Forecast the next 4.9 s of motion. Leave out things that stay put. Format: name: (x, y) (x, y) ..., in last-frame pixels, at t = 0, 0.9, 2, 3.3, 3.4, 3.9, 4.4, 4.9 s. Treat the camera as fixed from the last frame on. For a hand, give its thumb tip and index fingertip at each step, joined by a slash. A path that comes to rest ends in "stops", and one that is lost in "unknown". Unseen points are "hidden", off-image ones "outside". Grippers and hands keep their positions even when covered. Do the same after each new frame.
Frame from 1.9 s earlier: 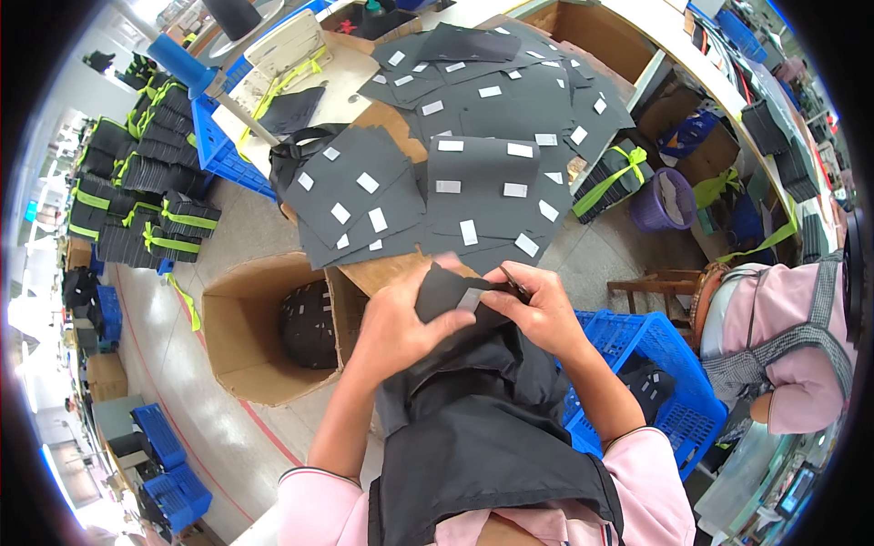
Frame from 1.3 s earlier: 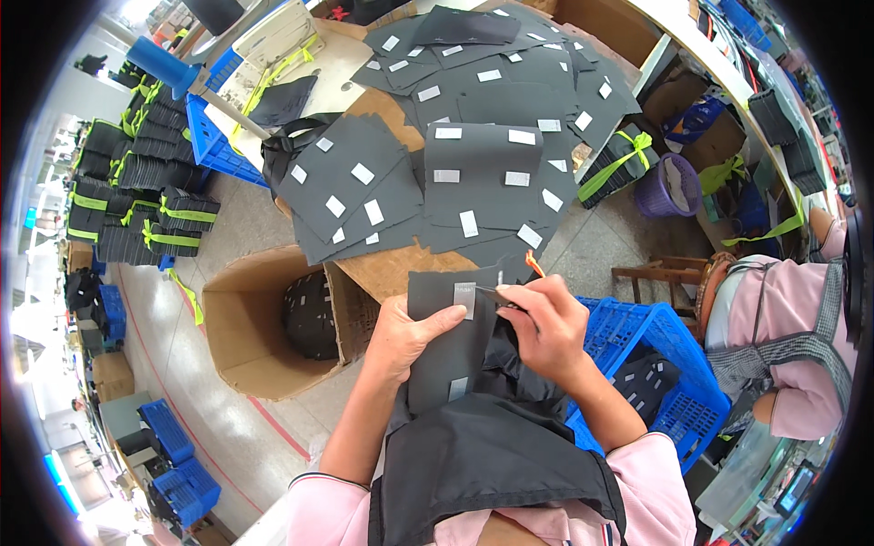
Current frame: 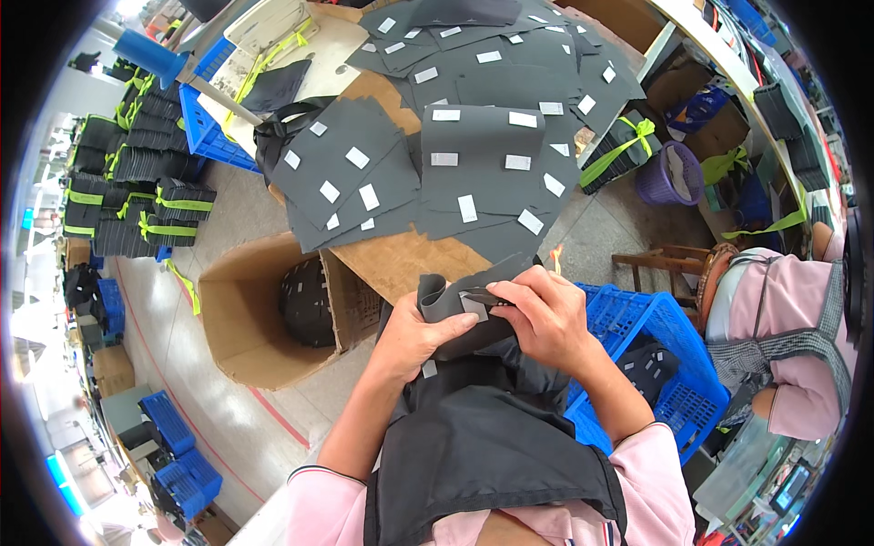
dark gray fabric panel with white patches: (467, 317) (458, 298) (340, 163) stops
dark gray fabric panel with white patches: (482, 142) (482, 142) (455, 258) (435, 336) (432, 339) (451, 326) (516, 316) (499, 315)
thread snips with orange tip: (500, 299) (522, 286) (564, 257) (495, 291) (482, 288) (471, 280) (515, 271) (545, 298)
left hand: (475, 319)/(468, 297) (452, 299)/(439, 274) (385, 205)/(415, 198) (453, 302)/(450, 281) (452, 303)/(450, 282) (436, 307)/(430, 283) (491, 278)/(488, 258) (473, 264)/(475, 264)
right hand: (501, 309)/(500, 287) (511, 288)/(512, 266) (536, 247)/(531, 225) (485, 295)/(486, 272) (484, 296)/(481, 279) (464, 294)/(469, 248) (520, 280)/(532, 274) (532, 302)/(548, 280)

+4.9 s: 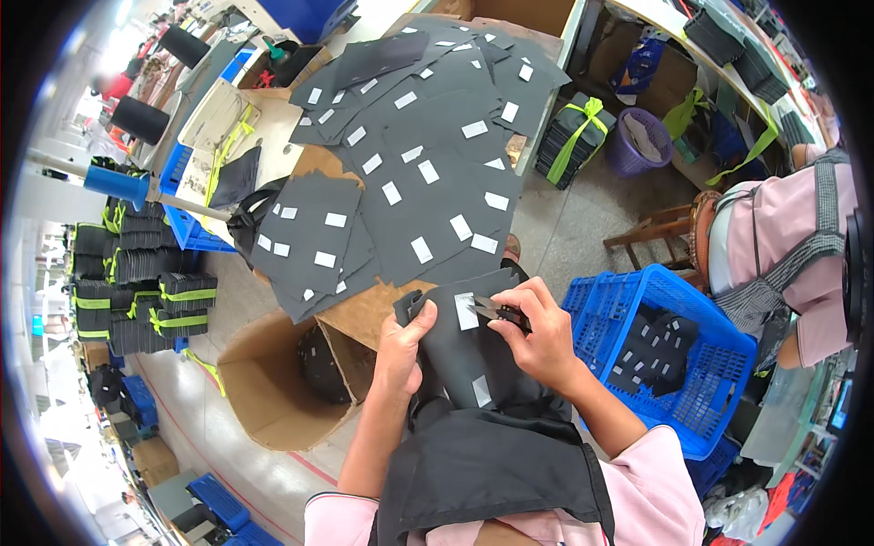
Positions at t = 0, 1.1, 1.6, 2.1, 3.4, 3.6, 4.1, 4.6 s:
dark gray fabric panel with white patches: (460, 341) (456, 352) (461, 350) (465, 347) (457, 356) stops
thread snips with orange tip: (505, 314) (508, 310) (501, 312) (497, 301) (474, 311) (471, 313) (474, 313) (480, 311)
left hand: (430, 300)/(436, 299) (453, 326)/(449, 293) (452, 324)/(445, 292) (454, 326)/(447, 299) (447, 334)/(443, 327) (447, 332)/(443, 326) (449, 335)/(446, 331) (453, 335)/(448, 332)
right hand: (495, 320)/(502, 297) (501, 313)/(491, 301) (495, 313)/(487, 301) (484, 309)/(487, 299) (462, 314)/(459, 309) stops

